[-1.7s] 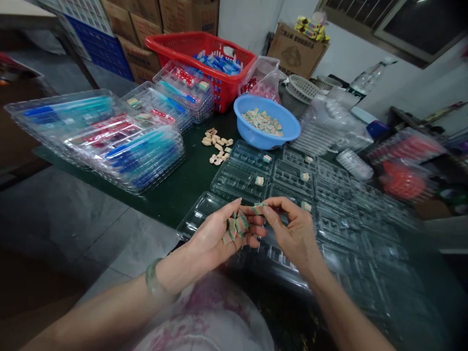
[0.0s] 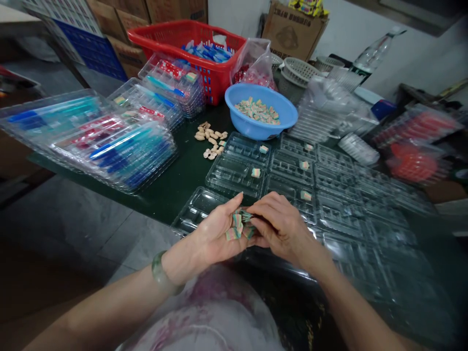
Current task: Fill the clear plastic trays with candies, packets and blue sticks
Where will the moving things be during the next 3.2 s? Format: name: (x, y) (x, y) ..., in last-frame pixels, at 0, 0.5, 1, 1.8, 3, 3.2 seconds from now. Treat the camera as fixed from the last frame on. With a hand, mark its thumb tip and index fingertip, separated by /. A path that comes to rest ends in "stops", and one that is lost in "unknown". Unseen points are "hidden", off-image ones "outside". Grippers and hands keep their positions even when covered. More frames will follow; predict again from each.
handful of green-orange striped packets: (237, 226) (240, 228) (246, 229) (247, 232) (253, 234) (254, 233)
small stack of striped packets: (246, 215) (254, 213) (269, 215) (271, 222) stops
left hand: (244, 196)/(257, 210) (248, 197)/(261, 212) (260, 206)/(270, 220) (260, 212)/(264, 223) (267, 213)/(262, 228) (264, 208)/(265, 228)
right hand: (254, 220)/(246, 216) (262, 219)/(254, 215) (278, 217)/(270, 213) (279, 226)/(273, 220) (276, 232)/(268, 218) (278, 234)/(270, 220)

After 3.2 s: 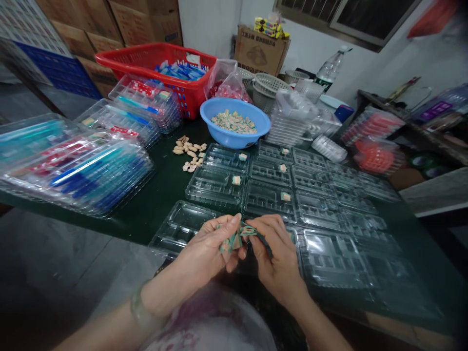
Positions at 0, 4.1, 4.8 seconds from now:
small stack of striped packets: (248, 230) (315, 154) (315, 155)
right hand: (255, 239)/(245, 226) (313, 158)/(317, 156) (316, 159)/(318, 155)

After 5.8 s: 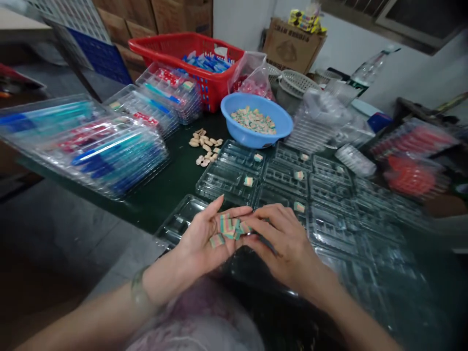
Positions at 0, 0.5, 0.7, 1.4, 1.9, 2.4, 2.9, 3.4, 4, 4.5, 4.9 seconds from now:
handful of green-orange striped packets: (227, 230) (220, 242) (218, 243) (220, 246) (220, 247) (220, 254) (213, 259) (213, 261) (222, 257) (225, 261) (227, 260)
small stack of striped packets: hidden (235, 238) (235, 239) (239, 246) (237, 250) (236, 240) (224, 244) (226, 247) (238, 238) (243, 235) (257, 229)
left hand: (227, 201)/(249, 209) (223, 208)/(248, 221) (223, 210)/(248, 223) (225, 212)/(248, 228) (225, 214)/(246, 229) (227, 218)/(240, 236) (225, 216)/(243, 232) (225, 219)/(237, 237) (234, 226)/(249, 246) (244, 243)/(250, 250) (247, 242)/(244, 252)
right hand: (252, 236)/(243, 228) (246, 239)/(238, 244) (246, 238)/(240, 242) (253, 242)/(243, 242) (239, 258)/(236, 249) (245, 246)/(237, 245) (219, 256)/(225, 251) (237, 248)/(229, 252) (247, 237)/(241, 242) (253, 232)/(248, 237) (268, 230)/(260, 232)

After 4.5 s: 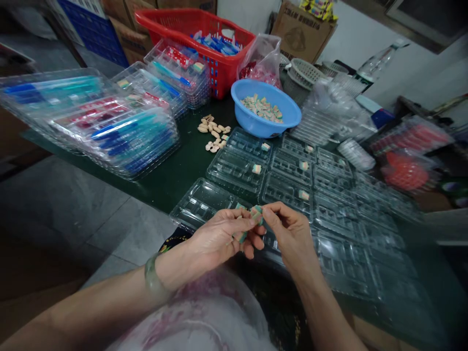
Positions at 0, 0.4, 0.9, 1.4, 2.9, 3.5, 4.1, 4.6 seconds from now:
handful of green-orange striped packets: (242, 234) (244, 234) (238, 223) (239, 225) (244, 230) (246, 232) (247, 237) (246, 241)
small stack of striped packets: (257, 214) (270, 208) (264, 223) (265, 224) (257, 238) (261, 228) (269, 247) (256, 243)
left hand: (260, 219)/(265, 225) (262, 218)/(259, 227) (265, 222)/(265, 225) (263, 224)/(267, 222) (244, 193)/(268, 207) (253, 205)/(267, 217) (253, 206)/(271, 220) (254, 204)/(275, 222)
right hand: (267, 211)/(261, 215) (281, 209)/(273, 211) (274, 222)/(268, 227) (274, 223)/(271, 218) (263, 241)/(261, 241) (267, 230)/(266, 231) (275, 250)/(274, 250) (265, 246)/(264, 247)

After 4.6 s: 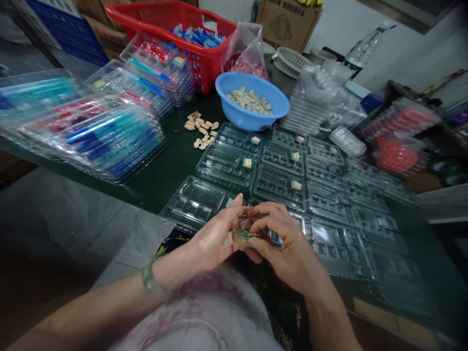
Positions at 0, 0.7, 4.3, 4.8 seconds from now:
small stack of striped packets: (246, 236) (247, 235) (333, 166) (334, 164)
left hand: (243, 198)/(264, 214) (249, 202)/(272, 219) unknown
right hand: (255, 239)/(253, 239) (259, 235)/(254, 234) (336, 168)/(337, 169) (338, 168)/(333, 167)

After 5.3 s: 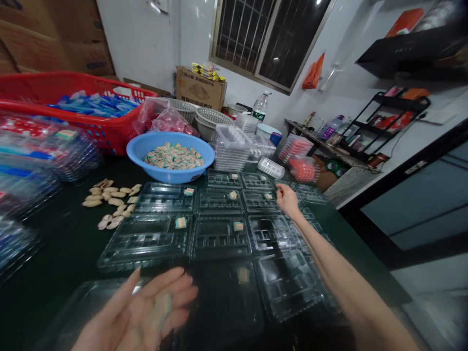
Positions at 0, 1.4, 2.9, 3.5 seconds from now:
handful of green-orange striped packets: (155, 316) (180, 321) (172, 343) (202, 293)
left hand: (161, 277)/(184, 265) (140, 287)/(185, 282) (132, 290)/(183, 281) (174, 270)/(203, 262)
right hand: (281, 191)/(277, 186) (179, 330)/(171, 347) outside (224, 298)/(218, 295)

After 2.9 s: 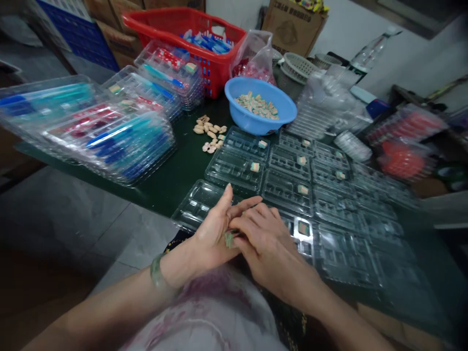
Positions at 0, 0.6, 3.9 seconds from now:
handful of green-orange striped packets: (230, 239) (255, 221) (327, 197)
left hand: (232, 189)/(262, 200) (259, 190)/(272, 196) unknown
right hand: (240, 238)/(231, 237) (298, 225)/(296, 220) unknown

